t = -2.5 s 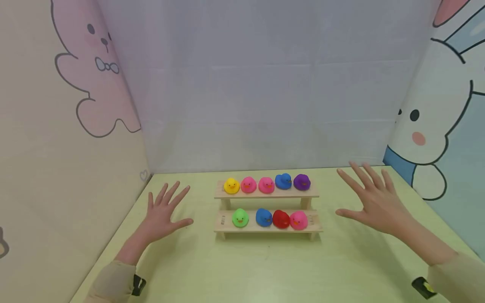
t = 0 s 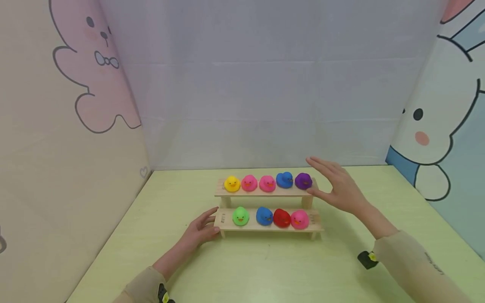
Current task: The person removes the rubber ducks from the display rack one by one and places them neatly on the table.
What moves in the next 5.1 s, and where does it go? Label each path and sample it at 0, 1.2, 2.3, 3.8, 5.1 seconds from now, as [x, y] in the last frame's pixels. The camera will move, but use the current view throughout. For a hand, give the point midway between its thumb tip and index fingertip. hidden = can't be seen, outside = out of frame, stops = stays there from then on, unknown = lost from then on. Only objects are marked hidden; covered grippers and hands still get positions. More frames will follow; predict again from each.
purple rubber duck: [303, 181] [303, 181] [317, 168] [324, 189] [324, 189]
right hand: [307, 176] [303, 180] [320, 165] [325, 187] [326, 186]

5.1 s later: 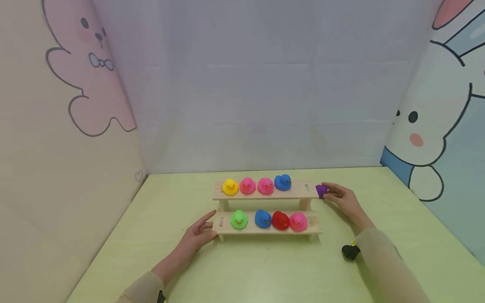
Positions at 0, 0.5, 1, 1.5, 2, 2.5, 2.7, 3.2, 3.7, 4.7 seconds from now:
right hand: [323, 188] [322, 189] [318, 169] [298, 165] [287, 172] [284, 179] stops

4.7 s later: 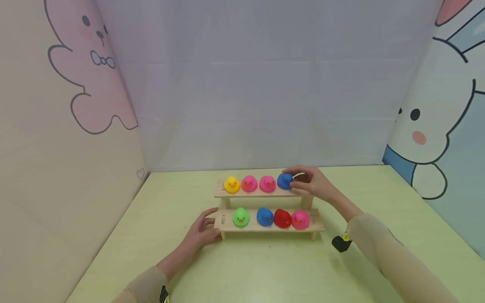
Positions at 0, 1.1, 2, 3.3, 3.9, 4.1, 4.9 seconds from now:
blue rubber duck: [285, 181] [315, 162] [336, 171] [339, 189] stops
right hand: [286, 179] [316, 159] [337, 167] [341, 185] stops

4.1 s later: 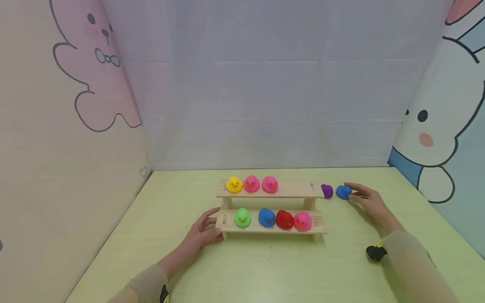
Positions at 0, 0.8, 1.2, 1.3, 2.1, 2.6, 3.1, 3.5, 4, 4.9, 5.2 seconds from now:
right hand: [346, 189] [346, 189] [347, 189] [347, 189] [347, 189] [347, 188] [344, 181] [328, 163] [299, 162] [271, 177] [268, 183]

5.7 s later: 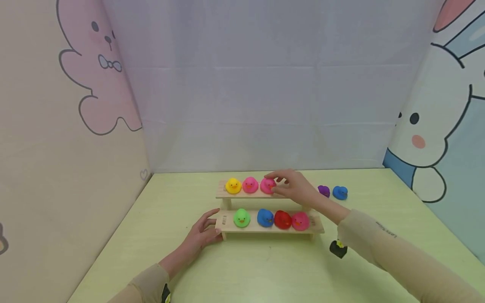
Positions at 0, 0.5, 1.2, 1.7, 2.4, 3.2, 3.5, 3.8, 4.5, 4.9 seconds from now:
pink rubber duck: [268, 185] [271, 182] [293, 164] [314, 159] [339, 159] [353, 167] [355, 172] [356, 179] [357, 189] [358, 191]
right hand: [266, 185] [270, 181] [293, 163] [315, 158] [340, 159] [354, 167] [356, 173] [358, 180] [359, 189] [359, 190]

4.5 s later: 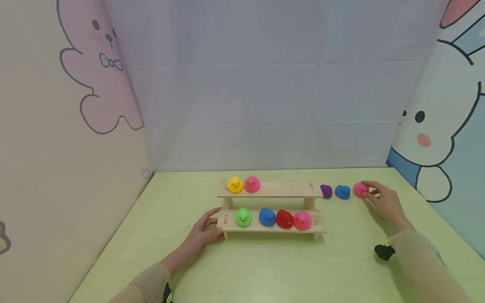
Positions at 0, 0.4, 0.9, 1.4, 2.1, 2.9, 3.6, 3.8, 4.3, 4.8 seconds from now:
right hand: [363, 188] [363, 190] [363, 190] [362, 189] [355, 176] [313, 157] [267, 166] [258, 169] [248, 175] [245, 183]

